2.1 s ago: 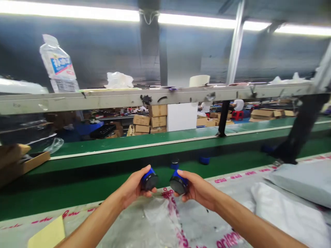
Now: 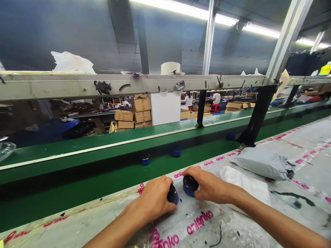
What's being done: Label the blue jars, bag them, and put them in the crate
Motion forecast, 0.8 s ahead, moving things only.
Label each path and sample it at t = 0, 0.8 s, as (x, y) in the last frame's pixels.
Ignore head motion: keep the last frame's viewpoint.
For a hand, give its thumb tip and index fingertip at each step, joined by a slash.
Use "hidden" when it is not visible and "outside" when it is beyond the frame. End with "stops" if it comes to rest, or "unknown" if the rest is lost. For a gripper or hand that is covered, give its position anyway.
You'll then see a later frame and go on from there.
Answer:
left hand: (172, 205)/(172, 190) (152, 163)/(148, 153)
right hand: (200, 194)/(184, 179) (171, 155)/(171, 146)

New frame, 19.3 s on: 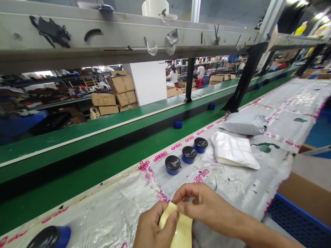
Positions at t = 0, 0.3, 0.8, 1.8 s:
yellow label sheet: (177, 227) (178, 230) (176, 231) (177, 236)
right hand: (179, 208)/(174, 206) (182, 210)/(178, 213) (183, 212)/(179, 215) (185, 217)/(181, 218)

